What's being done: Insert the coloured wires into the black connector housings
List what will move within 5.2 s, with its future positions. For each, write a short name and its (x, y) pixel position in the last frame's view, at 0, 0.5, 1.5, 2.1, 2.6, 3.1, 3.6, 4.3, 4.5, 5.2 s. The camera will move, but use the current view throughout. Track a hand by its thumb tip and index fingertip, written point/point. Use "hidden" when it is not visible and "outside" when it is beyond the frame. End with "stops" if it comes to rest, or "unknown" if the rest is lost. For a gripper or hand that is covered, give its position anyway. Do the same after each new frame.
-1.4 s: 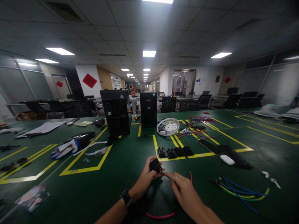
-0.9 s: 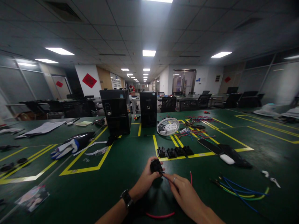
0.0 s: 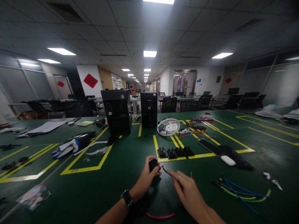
black connector housing: (154, 165) (155, 167) (157, 167) (155, 167) (161, 168) (150, 160) (146, 158) (149, 156) stops
black connector housing: (163, 153) (163, 153) (163, 153) (163, 153) (163, 153) (163, 153) (163, 153) (163, 152) (161, 159) (170, 167)
short blue wire: (166, 172) (167, 173) (166, 181) (172, 181) (178, 184) (176, 193) (181, 196) (187, 192) stops
green wire: (241, 196) (241, 196) (241, 196) (241, 196) (241, 196) (241, 196) (241, 196) hidden hidden (224, 199)
left hand: (158, 165)/(155, 158) (156, 165)/(156, 159) (156, 164)/(155, 157) (148, 156)/(154, 161) (156, 158)/(157, 159) (141, 150)/(144, 150) (142, 148)/(144, 151) (165, 158)/(166, 150) (167, 165)/(163, 154) (177, 176)/(169, 161)
right hand: (173, 179)/(165, 170) (172, 179)/(164, 171) (168, 185)/(160, 175) (166, 182)/(159, 186) (166, 188)/(160, 191) (164, 194)/(158, 197) (172, 187)/(166, 180) (213, 179)/(207, 178) (196, 167)/(190, 165) (181, 173)/(179, 170)

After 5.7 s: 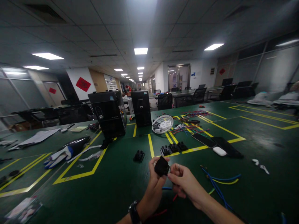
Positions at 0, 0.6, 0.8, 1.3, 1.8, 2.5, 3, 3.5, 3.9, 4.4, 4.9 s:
black connector housing: (162, 167) (159, 171) (156, 169) (156, 167) (146, 161) (148, 153) (146, 155) stops
black connector housing: (165, 151) (165, 151) (165, 151) (165, 151) (165, 151) (165, 151) (166, 149) (160, 162) (157, 162) (159, 165) (159, 167)
green wire: (211, 192) (203, 192) (202, 190) (195, 188) (199, 181) (174, 198) stops
blue wire: (224, 179) (224, 179) (224, 179) (224, 179) (224, 179) hidden hidden (199, 167) (204, 166) stops
left hand: (165, 173)/(160, 159) (154, 166)/(161, 162) (152, 163)/(160, 162) (146, 159)/(157, 158) (141, 151)/(145, 154) (146, 143)/(147, 148) (166, 153)/(164, 144) (165, 167)/(158, 158) (165, 169)/(156, 157) (167, 173)/(160, 159) (160, 163)/(160, 160)
right hand: (167, 173)/(172, 174) (162, 177)/(166, 196) (161, 177)/(165, 194) (162, 178)/(165, 196) (167, 178)/(165, 188) (200, 169)/(201, 168) (200, 169)/(196, 166) (199, 162)/(195, 161) (177, 168)/(172, 168) (176, 174)/(165, 167) (173, 175)/(164, 168)

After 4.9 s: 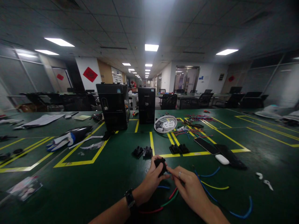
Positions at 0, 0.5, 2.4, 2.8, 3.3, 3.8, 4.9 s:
black connector housing: (160, 166) (158, 163) (164, 152) stops
black connector housing: (174, 149) (174, 149) (176, 151) (169, 157) (169, 159) (170, 160) (163, 157)
blue wire: (211, 174) (211, 175) (162, 188) stops
long blue wire: (243, 216) (243, 216) (220, 175) (206, 171) (207, 172) (207, 174) (185, 163)
left hand: (162, 163)/(162, 159) (160, 160)/(162, 159) (182, 159)/(177, 146) (178, 167)/(168, 153) (178, 167)/(169, 154) (174, 169)/(171, 155) (158, 148)/(159, 143)
right hand: (174, 177)/(165, 168) (172, 174)/(164, 167) (191, 158)/(187, 153) (181, 167)/(175, 161) (181, 168)/(174, 161) (178, 169)/(173, 166) (170, 173)/(167, 179)

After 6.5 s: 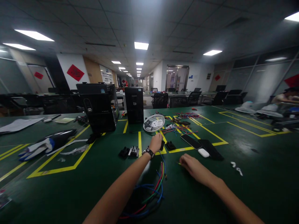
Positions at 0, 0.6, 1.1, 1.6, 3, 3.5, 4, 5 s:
black connector housing: (170, 146) (176, 148) (158, 154) (142, 155) (143, 158) (142, 155) (120, 143) (150, 146)
yellow wire: (180, 164) (170, 158) (161, 154) (148, 159) hidden hidden (166, 167) (164, 169)
left hand: (161, 135)/(164, 138) (161, 142)/(164, 141) (153, 142)/(159, 146) (138, 147)/(142, 147) (139, 150)/(142, 149) (143, 149)/(145, 149) (112, 139)/(118, 137) (133, 154)/(136, 144)
right hand: (184, 162)/(181, 165) (174, 154)/(175, 147) (157, 158)/(156, 145) (152, 159)/(149, 153) (151, 165)/(146, 159) (149, 166)/(146, 161) (157, 163)/(155, 166) (161, 151)/(157, 143)

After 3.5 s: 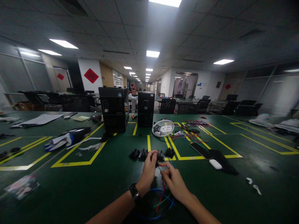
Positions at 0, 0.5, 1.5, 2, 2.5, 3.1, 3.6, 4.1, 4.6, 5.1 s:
black connector housing: (135, 154) (135, 154) (135, 154) (135, 154) (135, 154) (135, 154) (135, 154) (139, 156) (142, 166) (142, 171)
black connector housing: (154, 159) (133, 145) (161, 151) (173, 154) stops
short blue wire: hidden hidden hidden hidden hidden (156, 192) (161, 186) (165, 180) (170, 174) (157, 168)
red wire: (162, 196) (162, 196) (162, 196) (162, 196) (161, 216) (190, 197) (232, 202) stops
green wire: (163, 201) (163, 201) (163, 201) (163, 201) (166, 191) (222, 195) (230, 187) stops
blue wire: (158, 190) (158, 190) (158, 190) (158, 190) (149, 190) (224, 187) (225, 182) stops
long blue wire: (170, 208) (170, 208) (170, 208) (170, 208) (177, 174) (232, 180) (236, 181) stops
yellow wire: hidden (178, 173) (174, 175) (174, 175) (188, 181) (249, 189) (251, 190) stops
left hand: (156, 153)/(158, 153) (127, 140)/(132, 139) (144, 157)/(146, 147) (148, 154)/(149, 144) (146, 156)/(148, 148) (145, 204)/(155, 192) (178, 186)/(182, 178) (141, 161)/(140, 153) (152, 175)/(145, 162) (147, 173)/(146, 161)
right hand: (161, 170)/(158, 165) (170, 168)/(168, 172) (171, 157)/(167, 148) (169, 156)/(166, 144) (174, 209)/(163, 199) (241, 210)/(233, 203) (180, 193)/(176, 182) (175, 195)/(174, 199) (167, 177)/(166, 181) (157, 170)/(154, 166)

